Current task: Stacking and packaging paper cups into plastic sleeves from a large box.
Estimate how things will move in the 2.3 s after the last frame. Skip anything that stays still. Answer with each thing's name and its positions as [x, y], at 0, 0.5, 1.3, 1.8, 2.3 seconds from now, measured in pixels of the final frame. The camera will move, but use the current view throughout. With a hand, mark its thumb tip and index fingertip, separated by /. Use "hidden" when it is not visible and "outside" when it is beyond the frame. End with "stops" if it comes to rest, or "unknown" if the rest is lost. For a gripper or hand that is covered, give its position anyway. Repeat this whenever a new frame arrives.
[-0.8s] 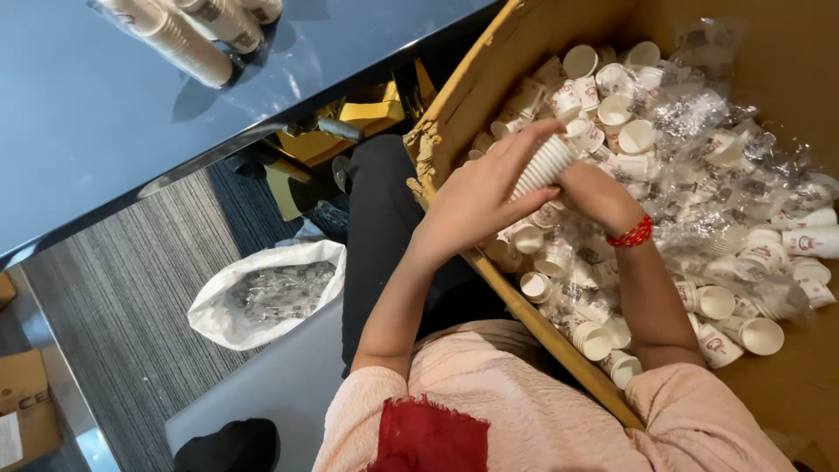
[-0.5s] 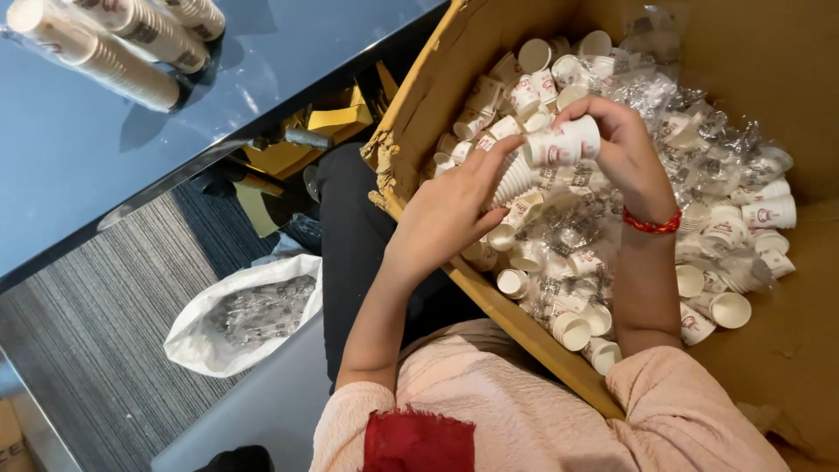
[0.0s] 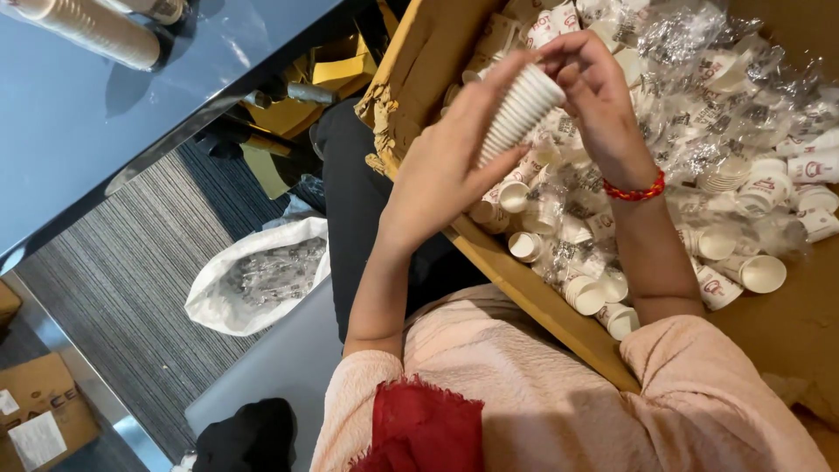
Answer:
tall stack of white paper cups: [516, 115] [514, 117] [511, 126] [429, 118] hidden
left hand: [523, 160]/[528, 66] [533, 148]/[516, 54] [524, 165]/[492, 70] [382, 104]/[435, 55] [201, 69]/[174, 68]
right hand: [547, 88]/[536, 66] [520, 109]/[515, 92] [540, 126]/[544, 94] [472, 262]/[471, 156] [456, 308]/[423, 280]

